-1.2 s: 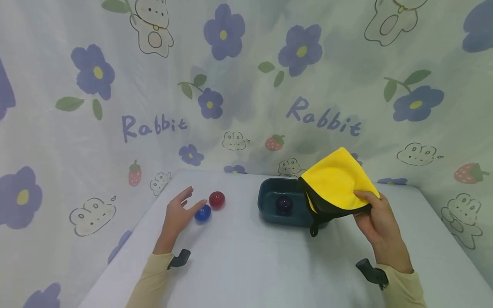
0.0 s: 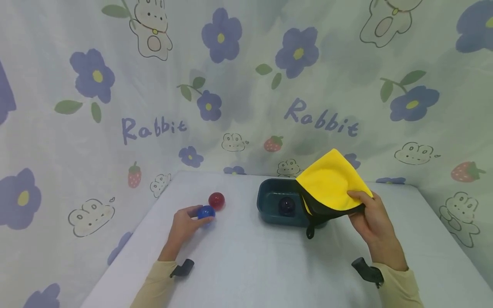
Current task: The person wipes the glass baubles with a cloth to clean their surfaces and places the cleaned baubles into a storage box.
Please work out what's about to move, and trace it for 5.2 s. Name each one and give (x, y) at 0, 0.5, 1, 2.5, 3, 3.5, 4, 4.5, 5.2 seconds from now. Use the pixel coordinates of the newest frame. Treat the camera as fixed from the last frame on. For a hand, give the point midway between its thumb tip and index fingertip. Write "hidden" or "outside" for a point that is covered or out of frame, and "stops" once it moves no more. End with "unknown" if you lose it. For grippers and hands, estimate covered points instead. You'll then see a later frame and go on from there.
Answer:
yellow cloth with black trim: (330, 185) (326, 186) (321, 189) (294, 194) (298, 197) (305, 221) (304, 221) (304, 216) (304, 204)
blue glass bauble: (206, 214) (227, 205) (254, 198) hidden (289, 203) (296, 205) (297, 202) (292, 198) (287, 198)
left hand: (198, 213) (219, 206) (247, 199) (285, 205) (291, 208) (294, 208) (294, 204) (289, 197) (285, 201)
right hand: (341, 184) (337, 185) (329, 188) (293, 206) (297, 202) (300, 204) (297, 209) (298, 208) (299, 205)

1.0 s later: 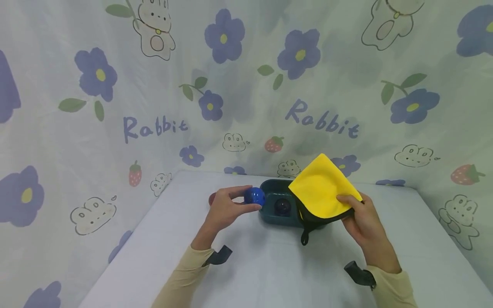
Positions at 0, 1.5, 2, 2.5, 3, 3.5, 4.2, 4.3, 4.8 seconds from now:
yellow cloth with black trim: (322, 190) (294, 194) (298, 197) (305, 221) (305, 221) (305, 216) (304, 205) (302, 203) (297, 199)
blue glass bauble: (255, 198) hidden (290, 203) (297, 206) (297, 202) (293, 198) (288, 198) (288, 200) (293, 207)
left hand: (248, 198) (286, 205) (292, 208) (295, 208) (295, 205) (290, 197) (286, 201) (288, 202) (294, 213)
right hand: (329, 189) (294, 206) (298, 202) (300, 204) (297, 210) (299, 208) stops

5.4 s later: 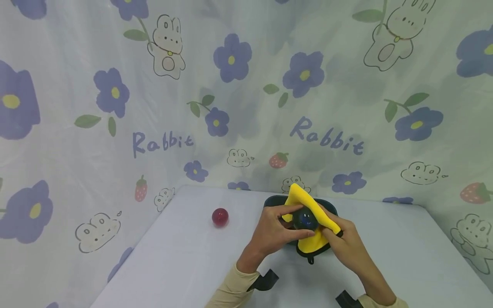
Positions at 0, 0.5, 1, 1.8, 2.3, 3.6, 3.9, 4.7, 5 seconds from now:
yellow cloth with black trim: (317, 217) (314, 227) (314, 224) (302, 215) (312, 218) (313, 222) (306, 217) (312, 219) (317, 220)
blue glass bauble: (305, 221) (301, 212) (299, 210) (289, 216) (303, 225) (295, 215) (293, 218) (305, 229) (306, 227)
left hand: (303, 221) (296, 213) (294, 209) (294, 221) (304, 228) (294, 214) (296, 223) (305, 229) (304, 227)

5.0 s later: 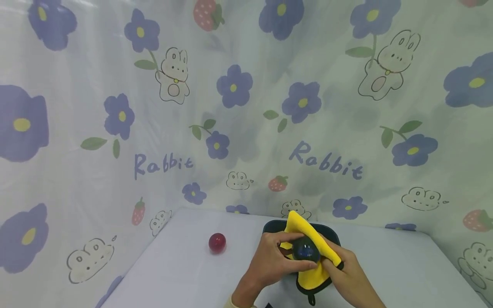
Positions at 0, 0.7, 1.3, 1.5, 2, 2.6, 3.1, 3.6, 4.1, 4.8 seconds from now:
yellow cloth with black trim: (318, 244) (315, 253) (315, 251) (314, 248) (305, 243) (314, 243) (322, 250) (316, 254) (316, 250) (308, 240)
blue glass bauble: (307, 251) (301, 241) (295, 236) (295, 237) (296, 252) (308, 255) (306, 250) (300, 238) (296, 238) (301, 249)
left hand: (304, 250) (298, 237) (292, 232) (292, 235) (303, 254) (307, 256) (303, 248) (296, 234) (294, 235) (303, 251)

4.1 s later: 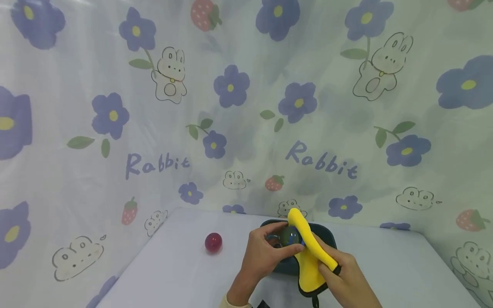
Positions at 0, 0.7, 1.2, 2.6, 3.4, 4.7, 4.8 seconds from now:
yellow cloth with black trim: (311, 249) (302, 240) (314, 240) (310, 245) (307, 239) (313, 248) (314, 248)
blue glass bauble: (291, 237) (295, 248) (302, 250) (290, 235) (299, 248) (296, 235) (295, 235)
left hand: (289, 234) (298, 250) (301, 249) (289, 237) (299, 252) (292, 231) (292, 232)

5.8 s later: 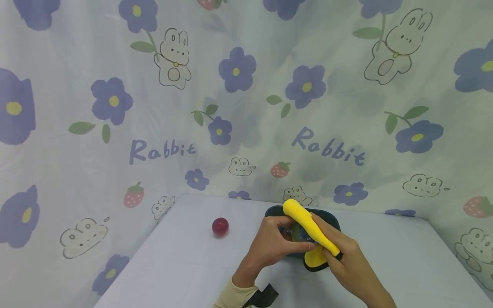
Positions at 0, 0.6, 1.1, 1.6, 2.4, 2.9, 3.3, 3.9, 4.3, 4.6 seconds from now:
yellow cloth with black trim: (310, 227) (316, 226) (319, 228) (321, 236) (315, 239) (314, 237) (313, 229) (310, 225) (315, 225) (317, 225)
blue glass bauble: (303, 234) (307, 236) (308, 234) (307, 228) (304, 223) (296, 219) (293, 221) (301, 233) (306, 233) (307, 232)
left hand: (304, 236) (306, 236) (305, 235) (305, 227) (300, 220) (292, 214) (294, 221) (305, 236) stops

